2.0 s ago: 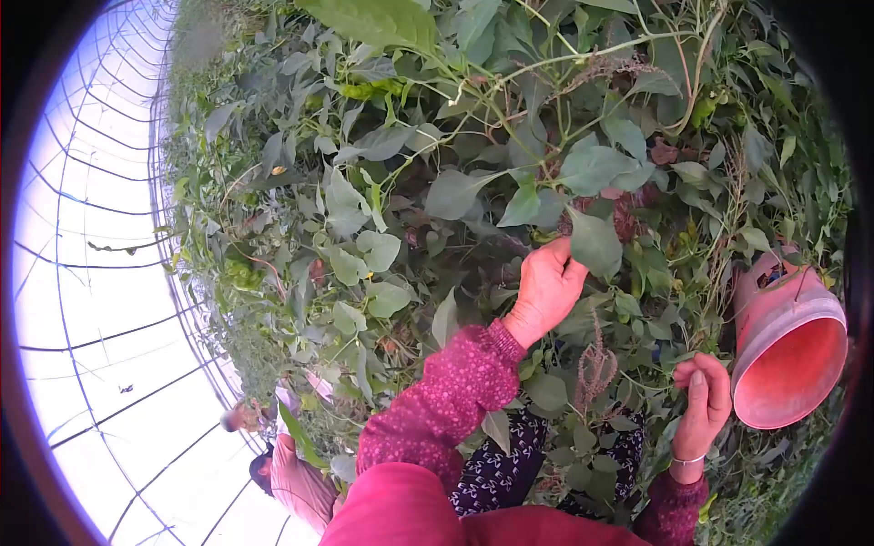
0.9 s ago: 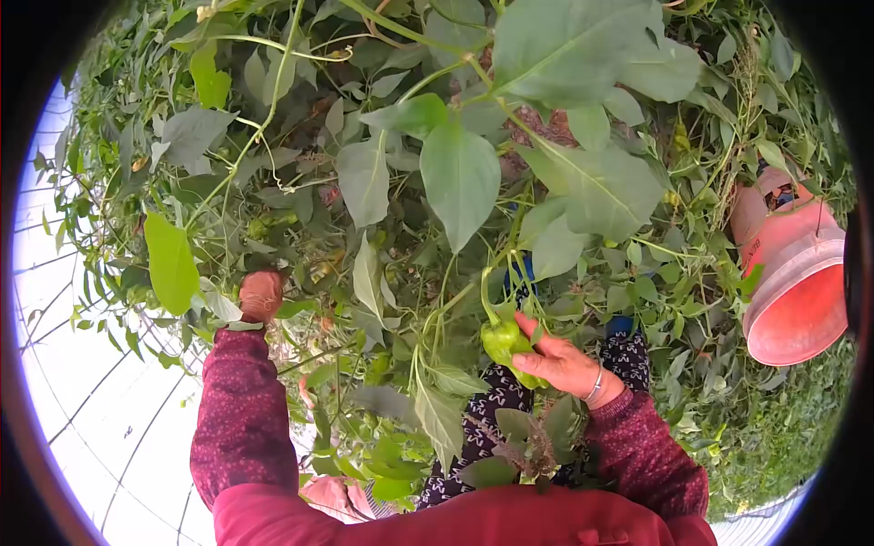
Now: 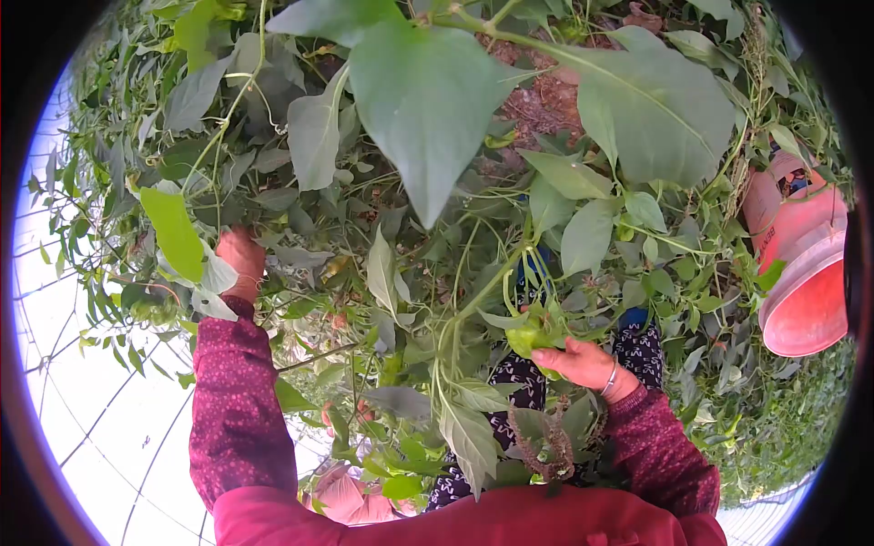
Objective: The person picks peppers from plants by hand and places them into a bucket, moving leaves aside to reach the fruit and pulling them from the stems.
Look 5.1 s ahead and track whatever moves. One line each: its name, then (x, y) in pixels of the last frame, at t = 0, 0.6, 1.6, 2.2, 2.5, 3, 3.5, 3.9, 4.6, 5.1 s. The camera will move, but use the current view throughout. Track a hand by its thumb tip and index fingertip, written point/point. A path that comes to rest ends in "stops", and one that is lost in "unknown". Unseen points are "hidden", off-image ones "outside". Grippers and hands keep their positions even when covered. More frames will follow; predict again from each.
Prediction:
plump green pepper with long stem: (533, 336) (540, 336) (545, 349) (541, 360) (545, 360) (540, 357) (548, 364) (558, 389) (711, 377) (577, 362)
long twisted green pepper: hidden hidden hidden hidden hidden hidden (349, 335) (356, 408) (710, 398) (595, 391)
left hand: (256, 233)/(248, 224) (223, 300)/(220, 297) (450, 376)/(459, 353) (420, 376)/(418, 361) (400, 348)/(392, 332) (406, 351)/(399, 325) (388, 384)/(376, 347) (394, 439)/(371, 401) (665, 456)/(659, 431) (314, 217)/(317, 205)
right hand: (534, 358)/(530, 317) (543, 359)/(539, 320) (549, 371)/(548, 333) (545, 381)/(545, 338) (547, 382)/(551, 336) (543, 378)/(545, 337) (550, 386)/(552, 336) (562, 417)/(565, 354) (702, 436)/(723, 332) (591, 408)/(586, 329)

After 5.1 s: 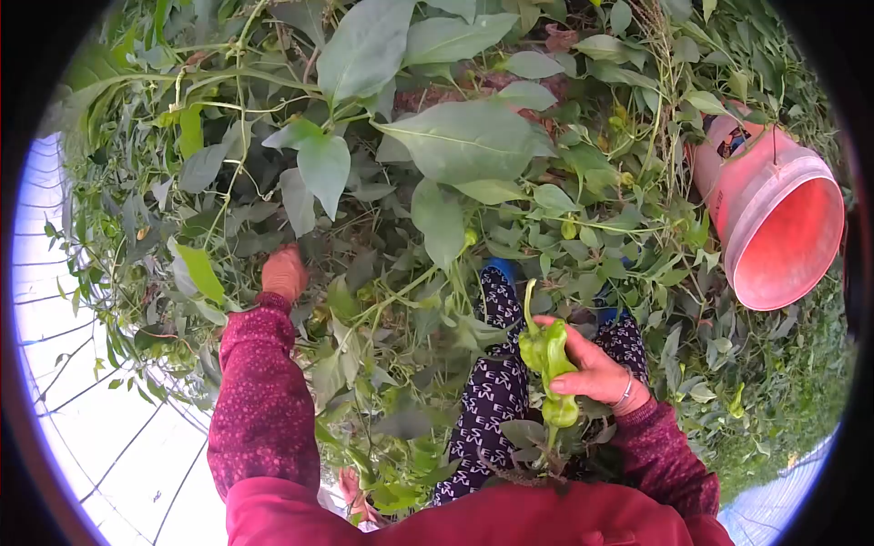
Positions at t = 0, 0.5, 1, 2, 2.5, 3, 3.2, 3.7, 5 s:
plump green pepper with long stem: (534, 351) (507, 351) (513, 338) hidden hidden (708, 352) (778, 353) (808, 266) hidden
long twisted green pepper: (557, 374) (529, 370) (529, 362) hidden hidden (692, 403) (769, 399) (802, 290) hidden
tapered green pepper: hidden hidden hidden hidden hidden (627, 314) (725, 298) (813, 260) hidden
left hand: (298, 263)/(300, 253) (309, 327)/(315, 312) (317, 280)/(320, 261) unknown
right hand: (554, 388)/(540, 321) (520, 378)/(516, 322) (517, 369)/(517, 320) unknown

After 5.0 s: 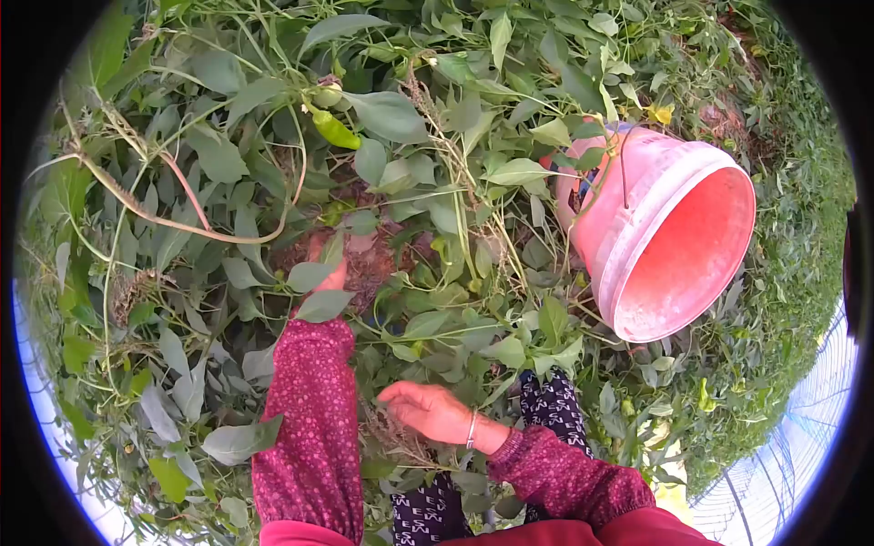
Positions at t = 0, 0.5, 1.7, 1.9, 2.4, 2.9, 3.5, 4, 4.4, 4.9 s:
large green pepper with curved stem: hidden hidden (406, 334) (401, 341) (395, 342) (395, 338) (419, 339) (389, 327) (375, 336) (351, 377)
weed stalk with vine and seed heads: (137, 205) (137, 205) (137, 205) (137, 205) (137, 205) (137, 205) (260, 356) (290, 349) (252, 296) (371, 301)
left hand: (334, 243)/(332, 235) (317, 218)/(320, 216) (256, 260)/(244, 233) (239, 315)/(210, 294) (319, 360)/(303, 350) (298, 89)/(318, 2) (370, 385)/(346, 364) (434, 402)/(422, 379) (224, 317)/(198, 294) (394, 294)/(398, 279)
right hand: (392, 410)/(383, 398) (402, 384)/(394, 371) (396, 357)/(394, 321) (389, 360)/(390, 326) (384, 363)/(387, 332) (383, 360)/(390, 328) (410, 356)/(393, 319) (381, 344)/(380, 319) (364, 354)/(366, 325) (366, 392)/(329, 368)

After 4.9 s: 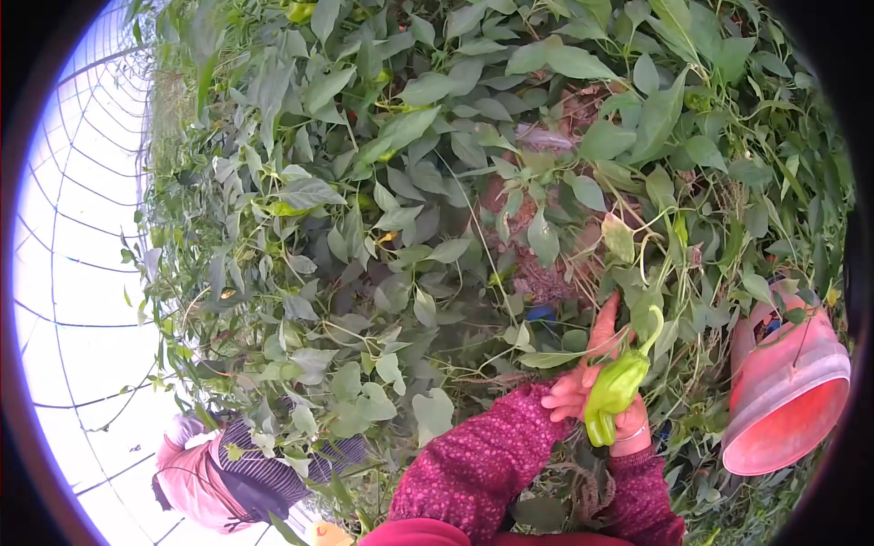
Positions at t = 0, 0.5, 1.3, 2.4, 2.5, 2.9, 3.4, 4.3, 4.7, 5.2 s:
large green pepper with curved stem: (613, 392) (574, 367) (518, 393) (521, 389) stops
blemished yellow-green pepper: hidden hidden hidden hidden hidden hidden hidden (377, 295) (521, 281) hidden
weed stalk with vine and seed heads: (580, 307) (550, 297) stops
left hand: (623, 321)/(623, 307) (436, 259)/(449, 257) (311, 333)/(292, 315) (322, 292)/(320, 285) (325, 299)/(325, 294) (296, 307)/(299, 289) (313, 295)/(308, 298) (379, 320)/(365, 294) (370, 263)/(369, 264) (283, 238)/(280, 220)
right hand: (627, 413)/(586, 369) (566, 383)/(559, 346) (515, 412)/(520, 378) (516, 407)/(523, 379) (516, 408)/(523, 380) (515, 405)/(523, 380) (515, 405)/(524, 381) (516, 409)/(529, 388) (515, 409)/(528, 387) (516, 406)/(524, 381)

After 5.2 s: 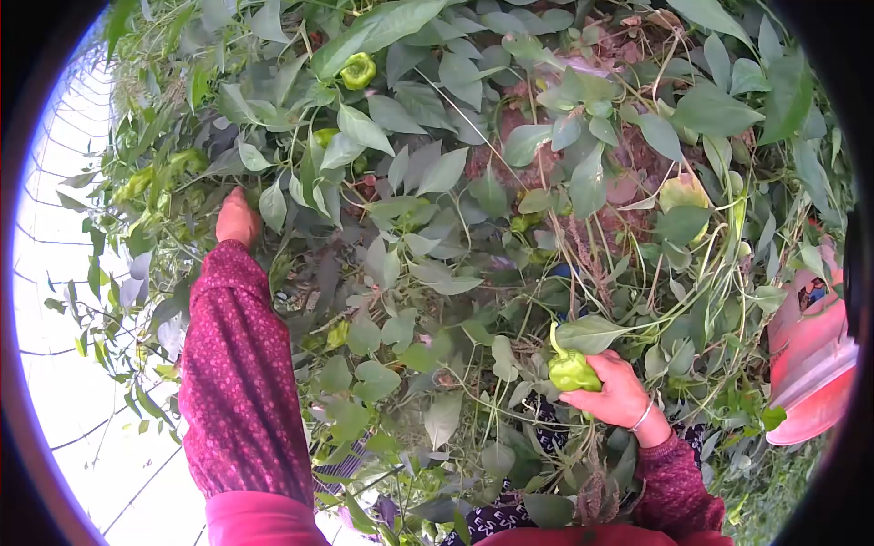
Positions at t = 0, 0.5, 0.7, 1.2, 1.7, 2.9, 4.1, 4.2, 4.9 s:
large green pepper with curved stem: (574, 373) (571, 371) (570, 370) (572, 370) (604, 374) (706, 389) (683, 411) (694, 416) (779, 493)
small slim green pepper: hidden hidden hidden (240, 211) (221, 230) (681, 377) (659, 388) (675, 384) (783, 465)
long light green pepper: (156, 202) (156, 202) (156, 202) (156, 202) (156, 202) (156, 202) (521, 343) (618, 388) hidden
left hand: (245, 212)/(240, 190) (242, 210)/(240, 197) (243, 212)/(238, 204) (232, 229)/(229, 232) (213, 252)/(184, 231) (645, 388)/(632, 349) (521, 385)/(493, 326) (593, 423)/(570, 358) (737, 531)/(793, 479)
right hand: (568, 400)/(574, 367) (564, 399)/(567, 362) (563, 396)/(567, 361) (565, 398)/(573, 364) (590, 402)/(590, 360) (717, 413)/(672, 364) (681, 440)/(656, 389) (695, 445)/(665, 391) unknown

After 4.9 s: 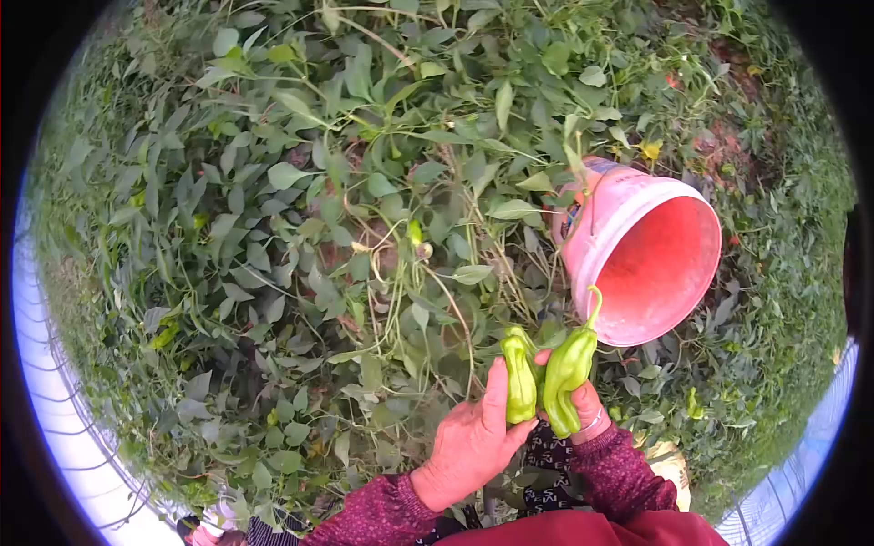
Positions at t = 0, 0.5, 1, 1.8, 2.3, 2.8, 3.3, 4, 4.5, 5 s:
pink plastic bucket: (642, 254) (642, 254) (642, 254) (642, 254) (577, 119) (411, 124) (442, 150) (435, 153) (446, 153) (457, 168)
large green pepper with curved stem: (565, 378) (695, 291) hidden hidden hidden hidden hidden hidden hidden hidden
small slim green pepper: (530, 358) (653, 247) hidden hidden hidden hidden hidden hidden hidden hidden
long light green pepper: (518, 378) (730, 312) hidden hidden hidden hidden hidden hidden hidden hidden
left hand: (526, 427)/(497, 361) (667, 376)/(671, 344) (530, 365)/(512, 327) (461, 360)/(440, 334) (451, 356)/(442, 349) (194, 218)/(189, 203) (190, 269)/(191, 254) (186, 264)/(182, 236) (180, 273)/(184, 240) (187, 279)/(191, 270)
right hand: (580, 394)/(537, 355) (694, 339)/(676, 319) (674, 334)/(670, 336) (696, 336)/(693, 321) (663, 180)/(662, 133) (383, 98)/(394, 72) (408, 134)/(423, 117) (400, 134)/(409, 126) (439, 119)/(439, 123) (455, 135)/(451, 119)

